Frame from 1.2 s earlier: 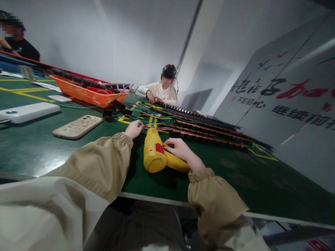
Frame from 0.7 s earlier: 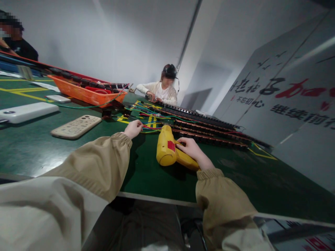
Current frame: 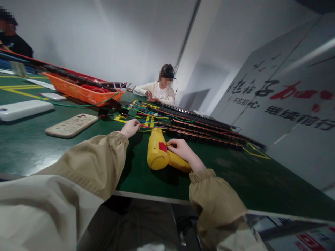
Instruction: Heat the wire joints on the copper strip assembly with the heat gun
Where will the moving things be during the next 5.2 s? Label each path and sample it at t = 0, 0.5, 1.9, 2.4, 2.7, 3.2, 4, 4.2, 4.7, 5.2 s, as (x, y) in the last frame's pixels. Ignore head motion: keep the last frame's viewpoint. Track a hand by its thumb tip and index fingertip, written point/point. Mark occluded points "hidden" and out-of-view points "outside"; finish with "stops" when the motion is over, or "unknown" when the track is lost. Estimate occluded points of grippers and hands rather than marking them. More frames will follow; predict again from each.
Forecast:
yellow heat gun: (161, 151) (146, 151) (167, 149) (169, 150) (169, 150) (170, 150) (164, 148) (161, 147) (154, 147) (139, 149)
left hand: (140, 124)/(140, 126) (140, 124)/(140, 125) (140, 125)/(141, 127) (141, 128)/(139, 130) (141, 129)/(138, 128) (142, 128)/(136, 130) (143, 121)/(140, 121) (143, 122)/(140, 122) (139, 117)/(136, 124) (137, 119)/(132, 125)
right hand: (167, 147)/(165, 147) (153, 146)/(152, 146) (173, 146)/(171, 145) (175, 147)/(173, 147) (175, 147)/(174, 147) (176, 147)/(174, 147) (171, 144)/(169, 144) (168, 143)/(166, 143) (162, 143)/(160, 143) (148, 143)/(147, 144)

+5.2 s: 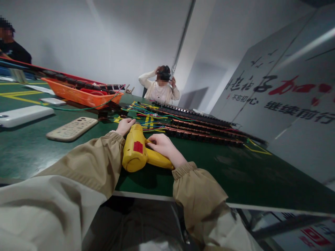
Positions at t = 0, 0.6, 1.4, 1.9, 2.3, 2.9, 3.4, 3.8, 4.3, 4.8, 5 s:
yellow heat gun: (139, 150) (140, 150) (163, 146) (163, 145) (162, 145) (148, 148) (141, 150) (146, 149) (162, 146) stops
right hand: (148, 144)/(147, 144) (147, 144)/(148, 144) (170, 142)/(168, 142) (169, 142)/(166, 141) (169, 143)/(166, 142) (154, 143)/(151, 143) (148, 144)/(145, 144) (153, 144)/(150, 144) (168, 142)/(165, 142) stops

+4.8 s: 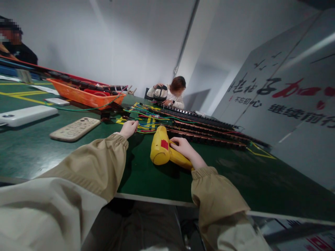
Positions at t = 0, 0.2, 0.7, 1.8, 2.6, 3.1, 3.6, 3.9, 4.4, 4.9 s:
yellow heat gun: (164, 148) (162, 148) (150, 149) (146, 150) (164, 147) (163, 147) (154, 149) (147, 150) (143, 151) (151, 150)
right hand: (170, 144)/(167, 143) (168, 144)/(165, 144) (156, 144)/(155, 145) (152, 145)/(150, 146) (169, 143)/(167, 143) (169, 143)/(167, 144) (160, 145)/(158, 145) (153, 145)/(151, 146) (149, 145)/(149, 146) (157, 146)/(155, 146)

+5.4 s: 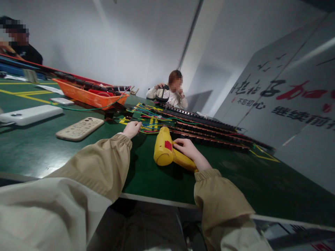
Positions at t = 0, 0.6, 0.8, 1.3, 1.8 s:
yellow heat gun: (167, 149) (167, 149) (166, 149) (148, 150) (145, 151)
right hand: (173, 144)/(171, 145) (173, 145)/(171, 146) (172, 145)/(169, 147) (155, 146)/(153, 148) (152, 146)/(151, 148)

